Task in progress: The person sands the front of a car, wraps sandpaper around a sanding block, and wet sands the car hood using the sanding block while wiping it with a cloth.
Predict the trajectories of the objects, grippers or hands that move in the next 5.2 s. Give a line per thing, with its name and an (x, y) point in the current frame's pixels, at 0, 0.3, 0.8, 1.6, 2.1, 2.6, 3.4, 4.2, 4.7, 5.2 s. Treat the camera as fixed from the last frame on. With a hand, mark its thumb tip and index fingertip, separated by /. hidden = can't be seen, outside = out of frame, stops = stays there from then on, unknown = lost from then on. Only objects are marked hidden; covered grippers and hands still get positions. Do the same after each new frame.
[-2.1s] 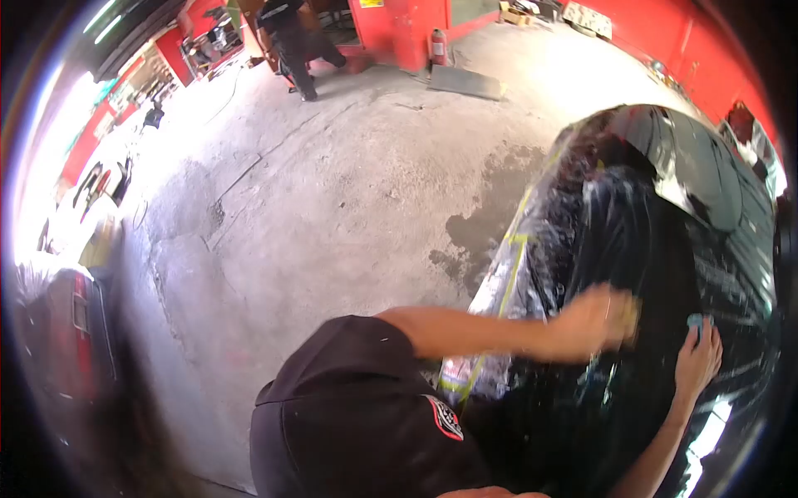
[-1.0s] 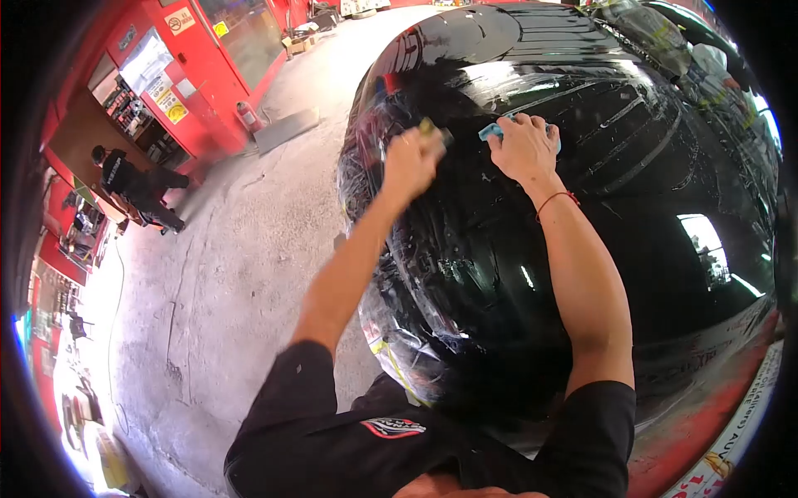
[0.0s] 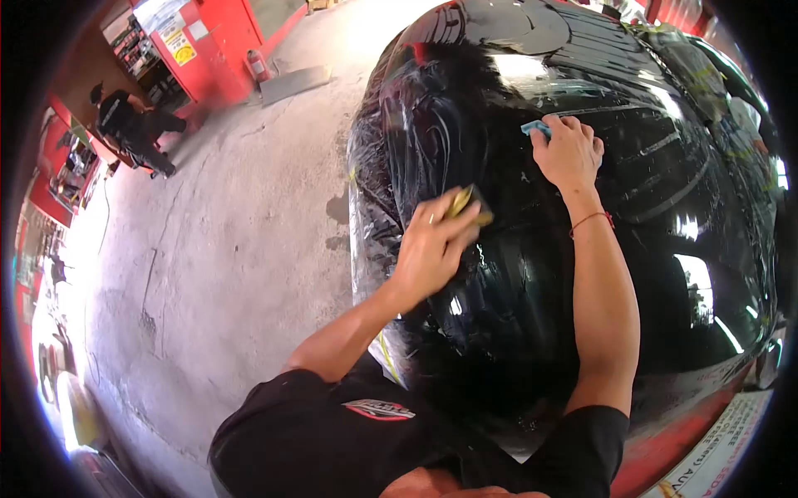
yellow sanding block wrapped in grey sandpaper: (470, 207) (401, 126) (408, 213) (398, 263) (380, 201) (377, 146) (408, 126) (424, 171) (455, 114) (460, 113)
left hand: (471, 217)/(477, 191) (416, 147)/(410, 133) (421, 228)/(419, 207) (411, 257)/(402, 237) (397, 219)/(390, 205) (395, 163)/(390, 153) (420, 149)/(415, 136) (432, 196)/(429, 176) (460, 140)/(457, 121) (469, 140)/(466, 122)

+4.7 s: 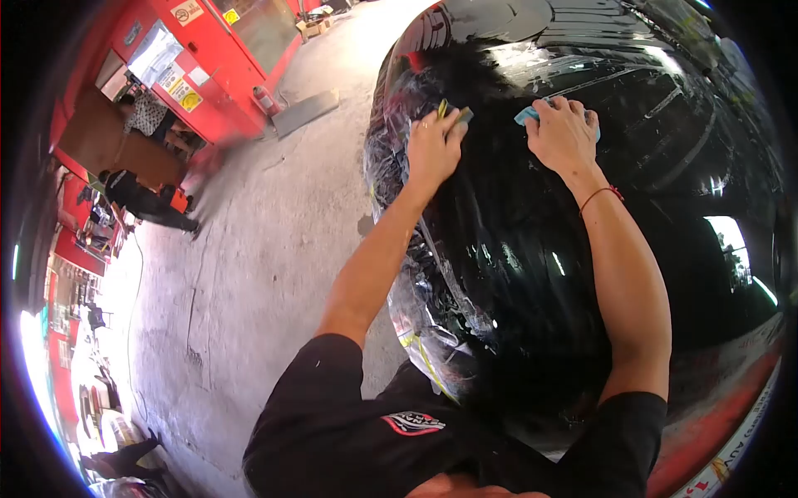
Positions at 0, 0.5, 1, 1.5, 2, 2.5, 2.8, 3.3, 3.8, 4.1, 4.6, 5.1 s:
yellow sanding block wrapped in grey sandpaper: (454, 116) (458, 114) (435, 143) (419, 212) (452, 247) (433, 151) (477, 183) (437, 175) (452, 227) (452, 228) (451, 226) (452, 276)
left hand: (464, 140)/(457, 122) (472, 138)/(466, 121) (442, 151)/(438, 144) (424, 207)/(418, 187) (444, 225)/(444, 203) (444, 170)/(444, 152) (469, 184)/(467, 168) (450, 194)/(444, 169) (469, 249)/(459, 221) (470, 250)/(461, 222) (471, 251)/(463, 222) (470, 300)/(463, 270)

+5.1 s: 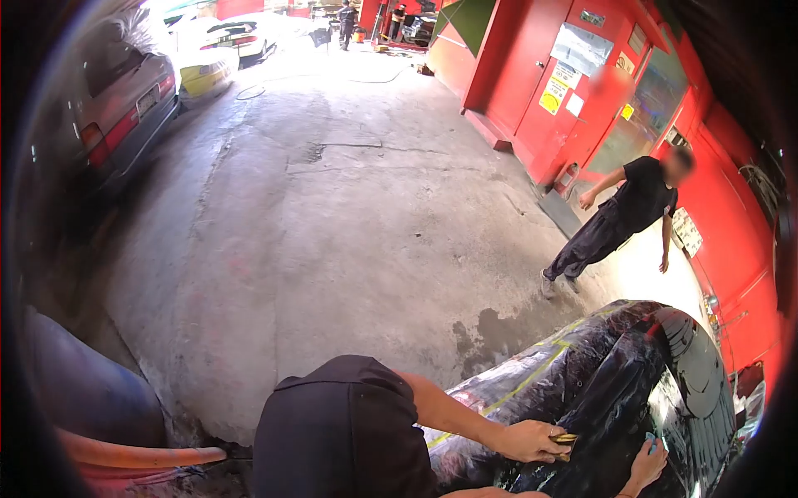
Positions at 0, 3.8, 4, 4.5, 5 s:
yellow sanding block wrapped in grey sandpaper: (562, 444) hidden (340, 298) (517, 309) (595, 384)
light blue cloth: (651, 442) hidden (658, 457) (655, 461) (658, 429)

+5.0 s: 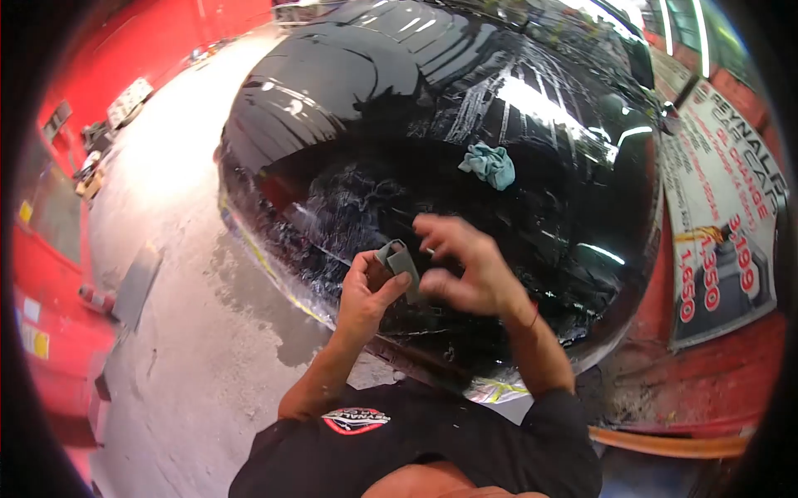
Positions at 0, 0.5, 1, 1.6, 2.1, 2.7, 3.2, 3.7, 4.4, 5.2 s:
yellow sanding block wrapped in grey sandpaper: (399, 266) (533, 204) (537, 200) (537, 200) (537, 200) (537, 200) (537, 200) (537, 200) (537, 200) (552, 234)
light blue cloth: (487, 164) (487, 164) (487, 164) (487, 164) (487, 164) (487, 164) (487, 164) (487, 164) (487, 164) (506, 171)
left hand: (403, 276)/(390, 255) (249, 227)/(253, 225) (64, 223)/(69, 219) unknown
right hand: (423, 266)/(424, 216) (546, 202)/(552, 197) (673, 71)/(702, 67) unknown

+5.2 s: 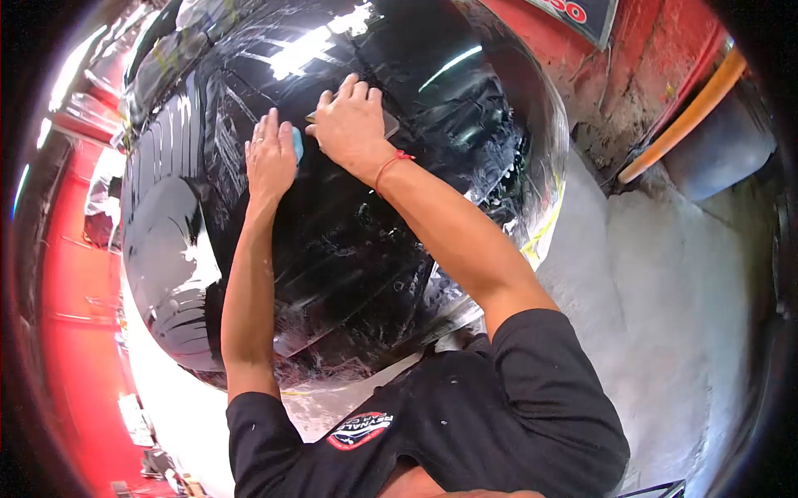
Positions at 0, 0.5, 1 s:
yellow sanding block wrapped in grey sandpaper: (382, 123) (507, 127) (515, 181)
light blue cloth: (294, 144) (326, 234) (441, 204)
left hand: (285, 127)/(273, 110) (345, 237)/(318, 201) (438, 216)/(443, 177)
right hand: (318, 119)/(338, 90) (495, 130)/(510, 118) (498, 177)/(517, 164)

